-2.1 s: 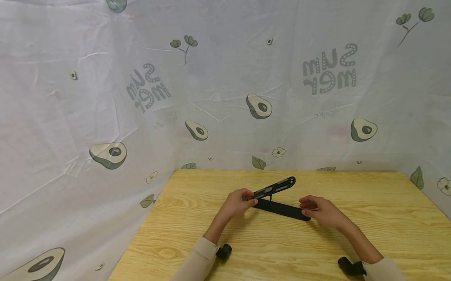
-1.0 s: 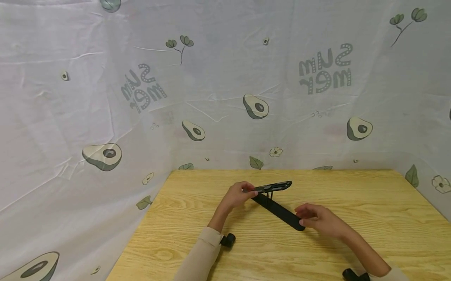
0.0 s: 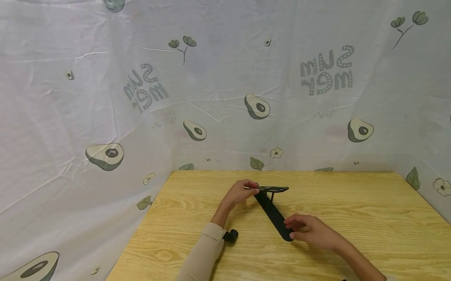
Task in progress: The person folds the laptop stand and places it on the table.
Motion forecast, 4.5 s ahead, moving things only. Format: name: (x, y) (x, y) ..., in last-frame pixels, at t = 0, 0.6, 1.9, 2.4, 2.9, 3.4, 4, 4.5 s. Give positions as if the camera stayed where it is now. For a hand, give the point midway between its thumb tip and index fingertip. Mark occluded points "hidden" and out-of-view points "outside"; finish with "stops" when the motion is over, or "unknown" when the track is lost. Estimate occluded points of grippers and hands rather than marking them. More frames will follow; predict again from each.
right hand: (280, 229) (275, 236) (265, 244) (270, 231) (275, 200) (268, 193) stops

